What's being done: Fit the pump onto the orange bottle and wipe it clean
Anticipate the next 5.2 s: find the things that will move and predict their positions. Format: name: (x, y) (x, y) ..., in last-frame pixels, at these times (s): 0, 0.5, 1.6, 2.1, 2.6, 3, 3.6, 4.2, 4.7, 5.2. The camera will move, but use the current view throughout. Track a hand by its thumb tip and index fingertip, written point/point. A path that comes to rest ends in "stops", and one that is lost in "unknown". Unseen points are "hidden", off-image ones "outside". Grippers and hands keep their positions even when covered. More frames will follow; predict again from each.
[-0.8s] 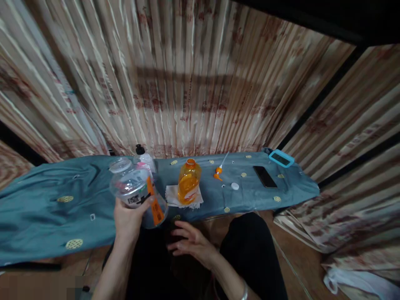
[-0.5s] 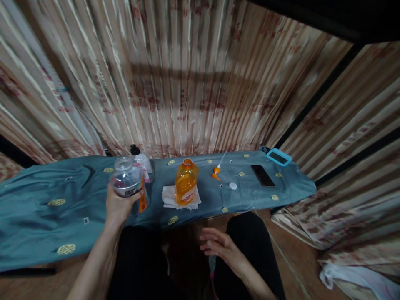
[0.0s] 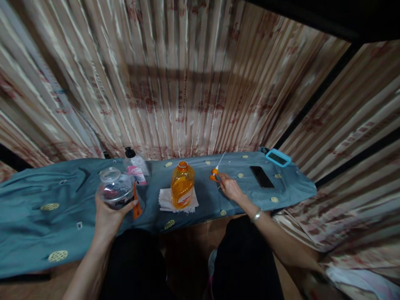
orange pump with dip tube: (214, 173) (213, 171) (283, 153) (188, 147) (186, 156) stops
right hand: (215, 183)/(215, 176) (210, 179)/(209, 174) (271, 155)/(268, 144) (186, 160)/(186, 156) (182, 167)/(179, 165) (182, 168)/(179, 166) (182, 168)/(177, 165) (180, 171)/(179, 168) (180, 169)/(179, 165) (180, 166)/(181, 163)

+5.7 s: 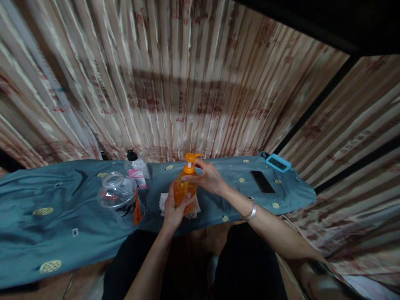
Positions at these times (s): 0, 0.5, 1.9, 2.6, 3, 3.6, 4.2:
orange pump with dip tube: (190, 163) (190, 162) (190, 163) (190, 162) (190, 163) (189, 162) (175, 160)
right hand: (184, 171)/(185, 166) (183, 173)/(183, 167) (182, 175)/(181, 170) (181, 174)/(182, 171) (195, 183)/(195, 171) (231, 192)/(233, 183) (189, 195)/(190, 188)

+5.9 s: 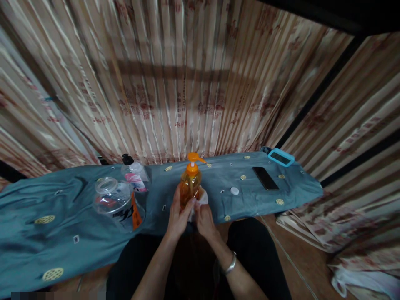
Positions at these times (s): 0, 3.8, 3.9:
orange pump with dip tube: (193, 161) hidden (179, 157)
right hand: (190, 201)/(192, 193) (190, 216)/(192, 204) (197, 213)/(198, 204)

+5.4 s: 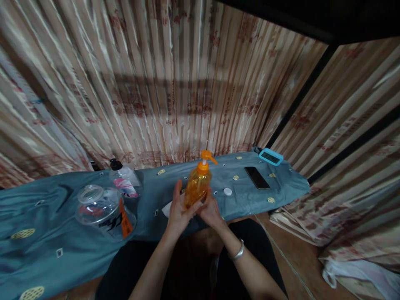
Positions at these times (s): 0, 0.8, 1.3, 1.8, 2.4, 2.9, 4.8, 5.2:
orange bottle: (198, 187) (211, 162) stops
orange pump with dip tube: (206, 159) (217, 139) stops
white paper tissue: (170, 209) (187, 201) (188, 203) (186, 209) (187, 213) stops
small clear bottle with pink label: (126, 181) (126, 181) (126, 181) (126, 181) (126, 181) (126, 181) hidden (183, 192)
black bottle cap: (116, 164) (116, 164) (116, 164) (116, 164) (116, 164) (116, 164) hidden (184, 177)
left hand: (197, 202)/(181, 182) (190, 205)/(184, 190) (188, 209)/(181, 192) (179, 209)/(175, 200) (153, 225)/(160, 241) (152, 217)/(138, 202) unknown
right hand: (194, 196)/(197, 187) (209, 168)/(212, 164) (209, 166)/(213, 162) (210, 174)/(215, 168) (205, 199)/(209, 185) (171, 197)/(169, 182) (180, 187)/(182, 174) (175, 180)/(177, 177)

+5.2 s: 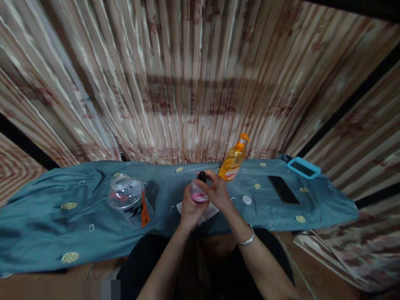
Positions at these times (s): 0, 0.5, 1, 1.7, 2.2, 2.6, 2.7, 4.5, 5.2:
large clear bottle with orange label: (129, 201) (129, 201) (129, 201) (129, 201) (129, 201) (129, 201) (129, 201) hidden (188, 227)
small clear bottle with pink label: (199, 192) (200, 193) (199, 193) (199, 194) (199, 194) (199, 193) (199, 194) (205, 209) (205, 209)
black bottle cap: (202, 177) (203, 177) (202, 178) (203, 177) (202, 178) (202, 177) (202, 178) (233, 200) (233, 200)
right hand: (194, 179)/(196, 177) (199, 180)/(199, 173) (198, 182)/(198, 174) (198, 180)/(199, 173) (197, 182)/(198, 174) (196, 179)/(198, 173) (197, 182)/(197, 172) (224, 248)/(224, 230) (232, 260)/(203, 247)

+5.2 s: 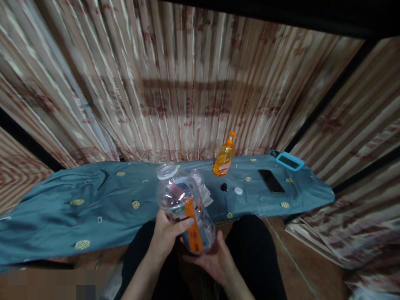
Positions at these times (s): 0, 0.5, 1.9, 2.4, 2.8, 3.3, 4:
large clear bottle with orange label: (186, 210) (232, 208) (235, 206) (242, 209) (244, 211) (244, 214) (244, 215)
left hand: (192, 218)/(188, 201) (195, 196)/(182, 172) (200, 190)/(192, 177) stops
right hand: (221, 232)/(198, 226) (254, 230)/(237, 222) (252, 222)/(247, 217) (258, 226)/(257, 213) (263, 231)/(262, 216) (265, 244)/(266, 219) (266, 250)/(265, 221)

